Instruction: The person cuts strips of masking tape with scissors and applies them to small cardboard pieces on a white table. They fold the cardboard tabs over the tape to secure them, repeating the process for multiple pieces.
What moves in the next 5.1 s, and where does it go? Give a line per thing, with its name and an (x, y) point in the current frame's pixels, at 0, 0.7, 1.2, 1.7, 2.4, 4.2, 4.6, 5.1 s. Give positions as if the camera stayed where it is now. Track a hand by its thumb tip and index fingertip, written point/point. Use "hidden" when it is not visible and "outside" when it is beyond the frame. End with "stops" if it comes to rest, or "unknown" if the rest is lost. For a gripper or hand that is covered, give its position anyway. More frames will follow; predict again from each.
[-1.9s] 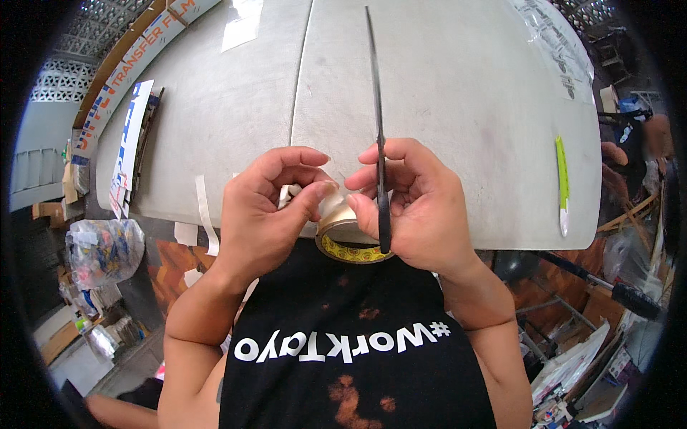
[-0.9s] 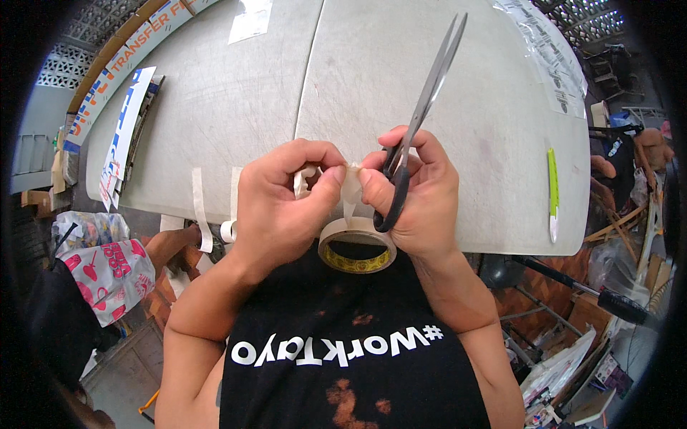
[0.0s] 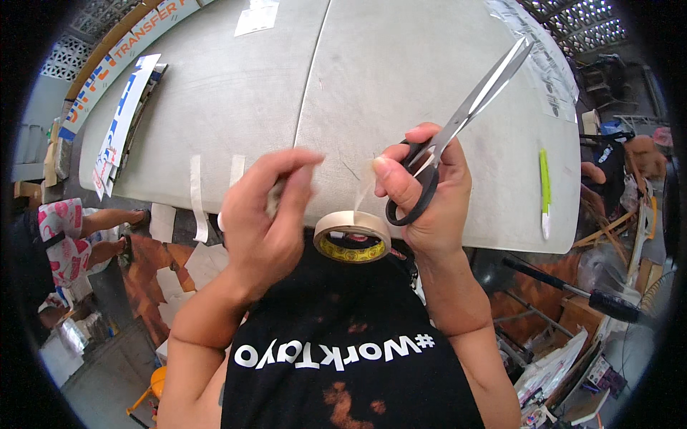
black-handled scissors: (445, 134) (368, 144) (336, 124) (346, 101) (336, 108) (255, 117) stops
masking tape roll: (352, 237) (326, 280) (313, 283) (316, 266) stops
masking tape strip: hidden (265, 186) (265, 186) (265, 186) (264, 190) (258, 206) (255, 205) (256, 214)
left hand: (317, 184)/(315, 175) (341, 312)/(338, 297) (326, 292)/(330, 287) (245, 260)/(252, 237) (244, 196)/(258, 184) (243, 248)/(234, 258) (236, 248)/(238, 234) (254, 224)/(237, 224)
right hand: (377, 168)/(403, 134) (345, 169)/(358, 136) (331, 167)/(364, 107) (336, 155)/(367, 98) (326, 156)/(358, 98) (263, 168)/(280, 103) stops

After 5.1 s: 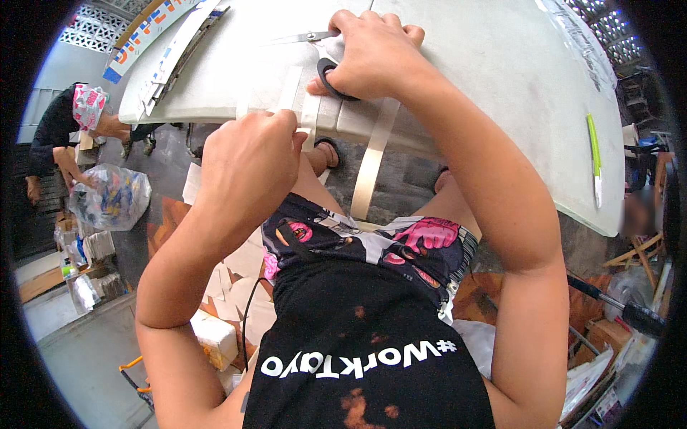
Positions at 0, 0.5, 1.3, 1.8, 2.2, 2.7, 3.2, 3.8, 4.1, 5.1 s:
black-handled scissors: (315, 39) (317, 38) (321, 28) (467, 46) (406, 47) (459, 246) (444, 222) (444, 235) (429, 209) (454, 105)
masking tape roll: (365, 188) (365, 188) (365, 188) (364, 192) (363, 211) (355, 229) (353, 233) (352, 244) (364, 258) (392, 227)
left hand: (302, 137)/(283, 138) (299, 137)/(287, 139) (330, 179)/(344, 174) (362, 219)/(370, 210) (358, 220)/(361, 233) (359, 223)/(363, 204) (357, 225)/(360, 203) (355, 237)/(360, 218) (369, 257)/(375, 234) (386, 250)/(386, 247)
right hand: (317, 85)/(340, 30) (320, 84)/(348, 30) (325, 70)/(357, 23) (439, 105)/(475, 54) (393, 101)/(432, 46) (478, 299)/(473, 244) (449, 271)/(452, 224) (451, 279)/(451, 230) (410, 256)/(423, 219) (453, 177)/(458, 139)

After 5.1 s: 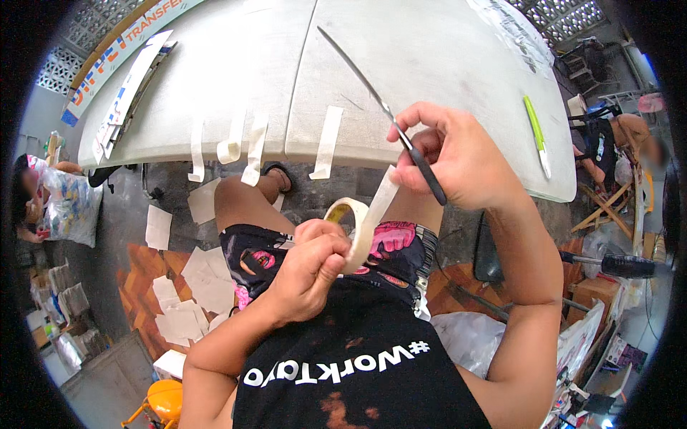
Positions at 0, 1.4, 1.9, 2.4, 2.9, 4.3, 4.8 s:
black-handled scissors: (389, 114) (379, 56) (377, 52) (459, 229) (437, 227) (378, 204) (403, 81)
masking tape roll: (348, 234) (364, 228) (356, 239) (356, 259) (357, 258) (393, 239) (401, 216)
left hand: (347, 258)/(347, 256) (350, 233)/(364, 242) (356, 242)/(363, 252) (354, 255)/(364, 265) (354, 256)/(366, 264) (393, 240)/(392, 247) (408, 236)/(418, 237)
right hand: (397, 179)/(396, 144) (378, 107)/(405, 56) (380, 105)/(401, 52) (481, 278)/(472, 228) (452, 272)/(442, 231) (437, 227)/(422, 196) (429, 114)/(430, 79)

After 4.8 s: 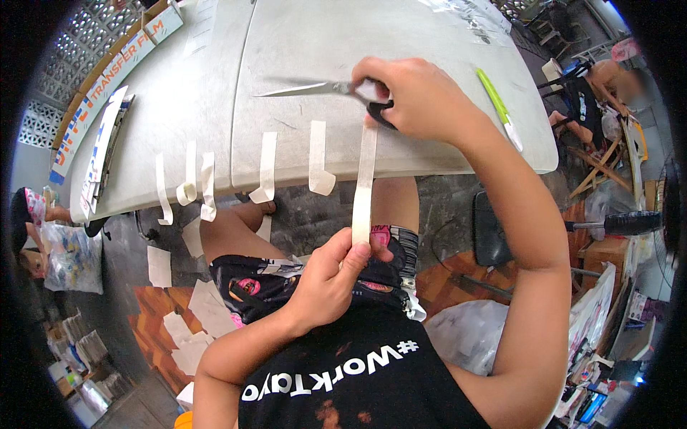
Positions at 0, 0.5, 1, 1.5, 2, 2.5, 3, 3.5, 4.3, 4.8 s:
black-handled scissors: (342, 87) (352, 69) (416, 117) (420, 235) (451, 235) (431, 90) (453, 110) stops
masking tape roll: (362, 223) (355, 232) (351, 249) (352, 260) (348, 270) (378, 257) (533, 96) (520, 100) stops
notched brown cardboard piece: hidden hidden hidden hidden hidden hidden hidden hidden (237, 23) (362, 61)
crumpled tape wad: hidden hidden hidden hidden hidden hidden hidden (297, 64) (327, 52) hidden
masking tape strip: (367, 156) (363, 168) (360, 165) (362, 172) (364, 155) stops
left hand: (365, 243)/(381, 242) (361, 248)/(366, 253) (354, 246)/(357, 250) (351, 259)/(358, 267) (348, 277)/(349, 286) (371, 275)/(371, 278) (355, 74)/(327, 97) (260, 58)/(254, 36) (181, 15)/(191, 10) (290, 49)/(286, 49)
right hand: (371, 114)/(363, 78) (357, 130)/(374, 68) (414, 180)/(427, 121) (435, 280)/(425, 234) (460, 264)/(454, 214) (433, 146)/(429, 115) (539, 110)/(536, 98) (518, 109)/(519, 104) (347, 58)/(358, 35) (416, 38)/(435, 13)

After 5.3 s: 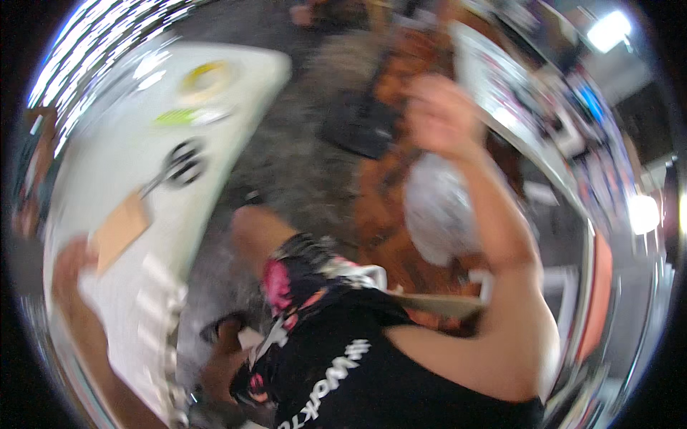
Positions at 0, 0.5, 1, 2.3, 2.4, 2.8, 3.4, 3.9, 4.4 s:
notched brown cardboard piece: (120, 231) (133, 246) (131, 261) (131, 261) (131, 261) (108, 241) (109, 246) (106, 280) (106, 280)
masking tape strip: (161, 275) (161, 275) (181, 304) (101, 257) (95, 253) (112, 206) (128, 240) (108, 260) (109, 277)
left hand: (89, 254)/(93, 244) (122, 282)/(115, 268) (151, 309)/(148, 279) (90, 285)/(94, 280) (84, 284)/(84, 277) (103, 260)/(96, 251) (106, 281)/(110, 268) (107, 281)/(107, 274) (98, 302)/(100, 298)
right hand: (406, 124)/(408, 108) (280, 225)/(268, 215) (192, 310)/(193, 310) (101, 237)/(107, 235) (95, 232)/(100, 229) (89, 194)/(92, 187) (111, 230)/(114, 223) (102, 243)/(107, 238) (109, 259)/(114, 255)

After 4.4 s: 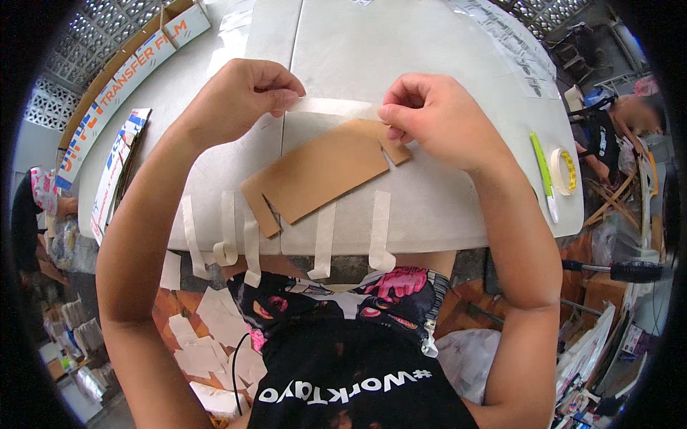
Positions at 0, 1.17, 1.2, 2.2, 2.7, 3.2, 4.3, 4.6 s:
notched brown cardboard piece: (325, 172) (325, 172) (325, 172) (325, 172) (325, 172) (325, 172) (351, 112) (355, 108)
masking tape strip: (336, 107) (340, 128) (340, 128) (345, 136) (346, 137) (349, 148) stops
left hand: (289, 98)/(291, 96) (298, 124)/(287, 120) (299, 125)/(288, 121) (294, 136)/(283, 126) (294, 137)/(283, 128) (293, 144)/(282, 135) (303, 124)/(290, 115) (335, 130)/(322, 102)
right hand: (384, 115)/(385, 119) (392, 116)/(395, 117) (392, 117)/(395, 118) (399, 122)/(403, 118) (402, 123)/(404, 121) (405, 127)/(409, 125) (400, 110)/(418, 111) (369, 130)/(390, 114)

